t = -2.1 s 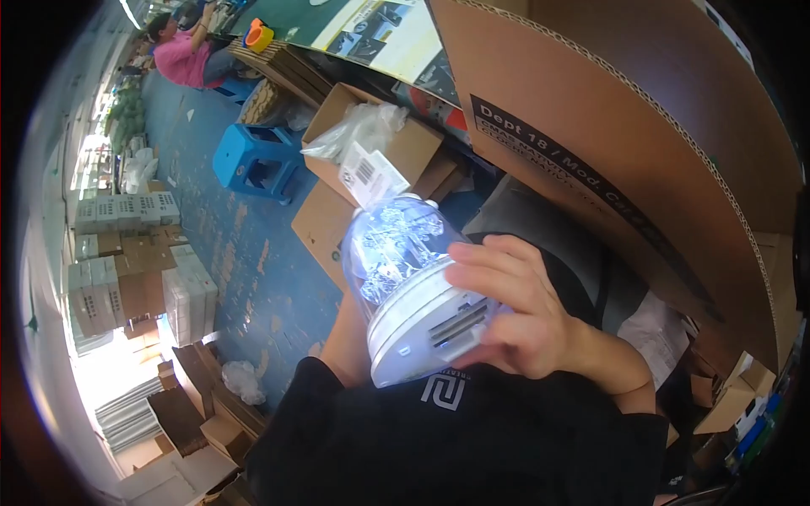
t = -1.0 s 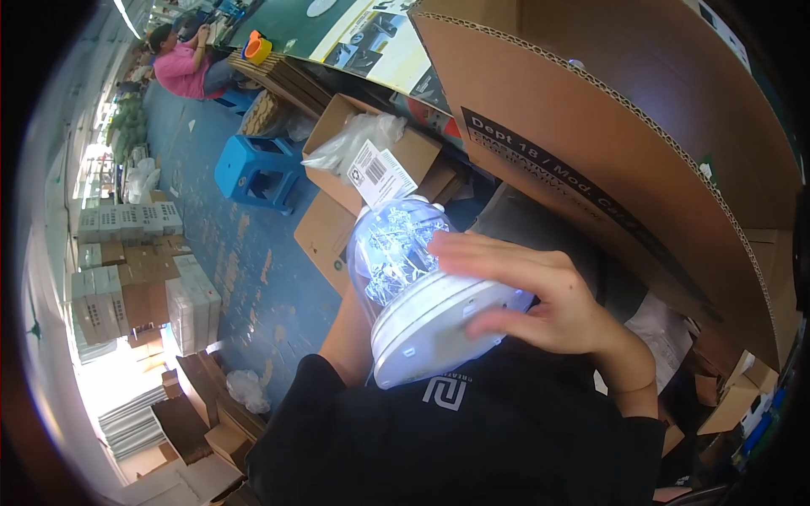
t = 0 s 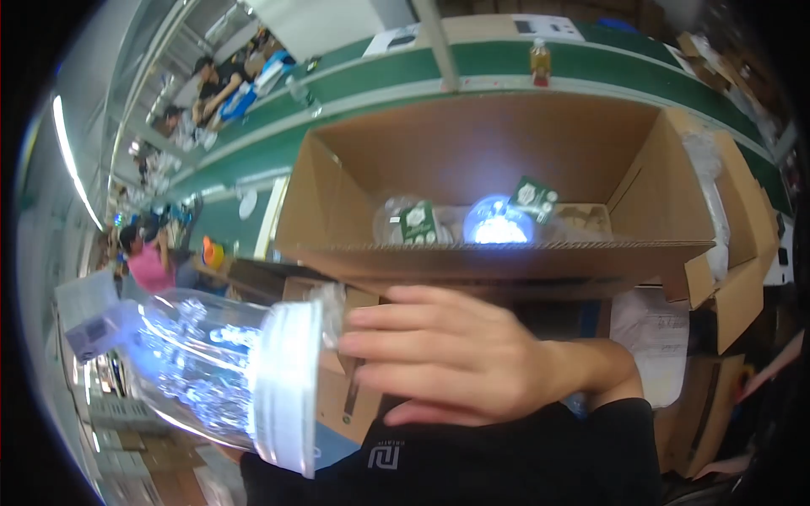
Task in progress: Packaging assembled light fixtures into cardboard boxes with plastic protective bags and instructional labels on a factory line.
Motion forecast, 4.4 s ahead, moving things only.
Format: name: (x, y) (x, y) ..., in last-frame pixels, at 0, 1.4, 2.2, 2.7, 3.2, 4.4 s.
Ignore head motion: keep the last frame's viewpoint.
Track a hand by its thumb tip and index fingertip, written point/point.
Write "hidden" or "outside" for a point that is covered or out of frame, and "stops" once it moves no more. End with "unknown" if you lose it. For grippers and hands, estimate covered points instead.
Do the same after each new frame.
clear dome lamp with white base: (221, 373) (610, 211) (597, 232) (583, 231) (583, 215) (584, 213)
long printed cardboard box: (487, 202) (487, 202) (521, 223) (507, 251) stops
left hand: (234, 341)/(239, 315) (650, 170)/(630, 165) (614, 231)/(600, 223) (597, 276)/(603, 265) (591, 263)/(600, 249) (596, 226)/(590, 210)
right hand: (400, 414)/(366, 369) (673, 212)/(680, 185) (657, 237)/(661, 210) (646, 205)/(639, 198) (542, 211)/(555, 240) (640, 210)/(635, 212)

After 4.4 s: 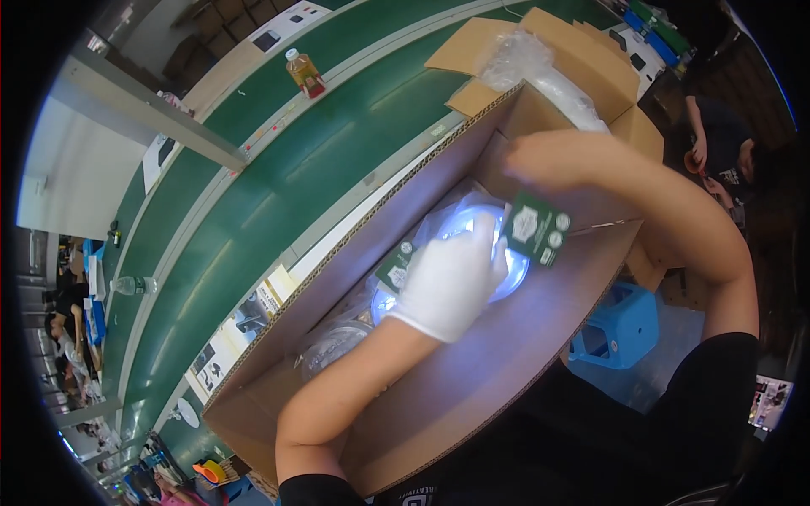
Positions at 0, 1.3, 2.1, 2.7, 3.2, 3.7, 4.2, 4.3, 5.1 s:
clear dome lamp with white base: (478, 247) (470, 234) (482, 239) (482, 235) (474, 231) (472, 232) (469, 229) (467, 230) (474, 239)
long printed cardboard box: (430, 304) (430, 304) (446, 300) (453, 288) (451, 290) (441, 282) (443, 285) (440, 282) (419, 295)
left hand: (499, 250)/(482, 239) (481, 208)/(456, 206) (509, 250)/(491, 234) (488, 220)/(473, 215) (508, 238)/(489, 234) (500, 235)/(477, 227) (523, 219)/(507, 200) (517, 220)/(508, 206) (435, 267)/(402, 250)
right hand: (522, 185)/(514, 184) (532, 273)/(529, 248) (563, 265)/(568, 250) (565, 274)/(588, 267) (578, 285)/(603, 271) (567, 256)/(582, 247) (572, 257)/(584, 247) (565, 255)/(583, 239) (568, 226)/(575, 222)

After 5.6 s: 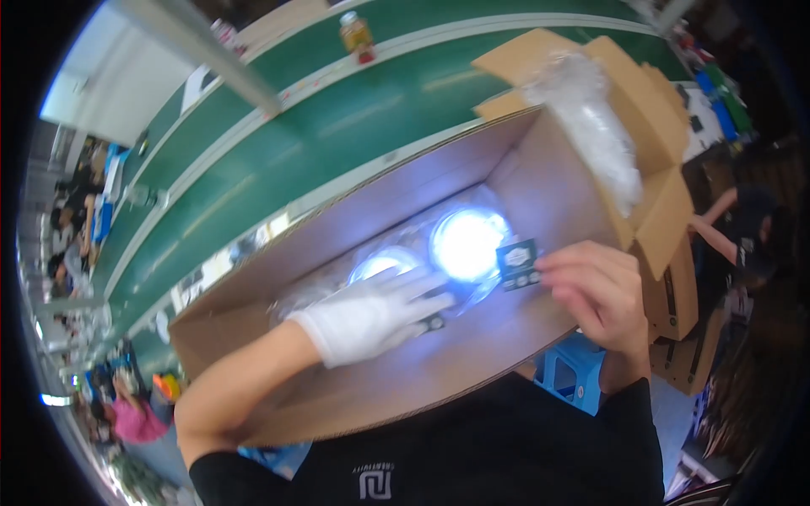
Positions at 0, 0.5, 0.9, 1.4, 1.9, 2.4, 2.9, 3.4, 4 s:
long printed cardboard box: (418, 278) (390, 272) stops
clear plastic bag: hidden (578, 121) (639, 73) (720, 88) (312, 246) (308, 283) (277, 265) (315, 327) (369, 285)
left hand: (423, 330)/(445, 296) (342, 382)/(352, 347) (314, 345)/(330, 296) (418, 207)/(406, 93) (157, 347)/(118, 326) (143, 293)/(145, 292) (125, 242)/(137, 257) (191, 258)/(191, 247) (318, 347)/(298, 297)
right hand: (550, 290)/(557, 279) (566, 140)/(573, 125) (689, 80)/(698, 83) unknown

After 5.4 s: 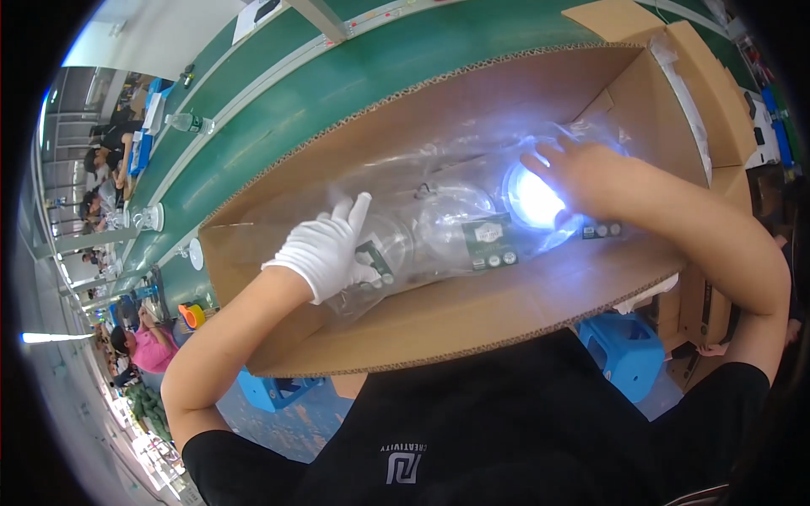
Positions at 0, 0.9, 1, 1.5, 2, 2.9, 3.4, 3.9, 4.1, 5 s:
clear dome lamp with white base: (539, 194) (539, 194) (539, 194) (549, 171) hidden hidden hidden hidden hidden hidden
long printed cardboard box: (456, 215) (456, 215) (456, 215) (476, 179) (594, 283) (689, 431) (682, 338) (687, 341) (674, 314) (677, 316)
clear plastic bag: (449, 215) (431, 231) (431, 231) (517, 235) hidden hidden hidden hidden (688, 316) (701, 331)
left hand: (366, 274)/(359, 195) (261, 299)/(261, 263) (215, 299)/(218, 282) (319, 320)/(325, 302) (327, 268)/(334, 247) (351, 204)/(372, 191) (354, 225)/(351, 218) (346, 240)/(329, 227) (337, 231)/(318, 216) (355, 236)/(342, 219)
right hand: (574, 227)/(536, 168) (570, 351)/(583, 272) (540, 357)/(562, 296) (447, 346)/(512, 329) unknown

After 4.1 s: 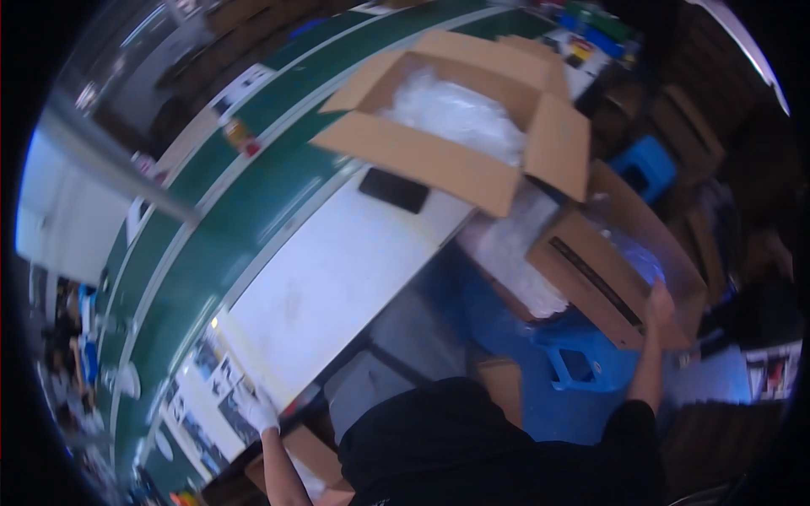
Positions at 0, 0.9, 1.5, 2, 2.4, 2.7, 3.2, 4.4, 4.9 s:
long printed cardboard box: (616, 266) (589, 267) stops
left hand: (260, 385)/(240, 378) (272, 384)/(256, 373) (278, 389)/(261, 376) (274, 372)/(260, 366) (270, 375)/(255, 368) stops
right hand: (660, 279)/(662, 278) (391, 266)/(390, 243) (363, 268)/(361, 245) (342, 268)/(339, 257) outside outside outside (381, 353)/(379, 357) (381, 350)/(384, 355)

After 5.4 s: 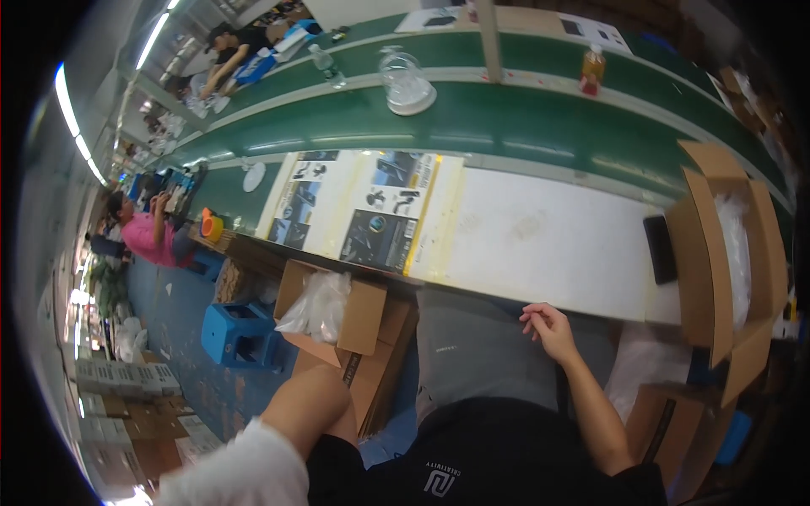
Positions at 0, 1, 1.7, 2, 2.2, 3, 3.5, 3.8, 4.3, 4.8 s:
clear dome lamp with white base: (406, 85) (426, 85) (458, 101) (456, 176) (470, 224) (496, 254) (486, 263) (482, 252) (485, 253) (494, 241)
right hand: (532, 312)/(524, 312) (508, 241)/(522, 220) (516, 237)/(528, 217) (522, 223)/(529, 207) (541, 226)/(539, 214) (495, 295)/(528, 244) (487, 300)/(519, 251) (487, 296)/(521, 243) (489, 294)/(514, 245) (503, 278)/(528, 231)

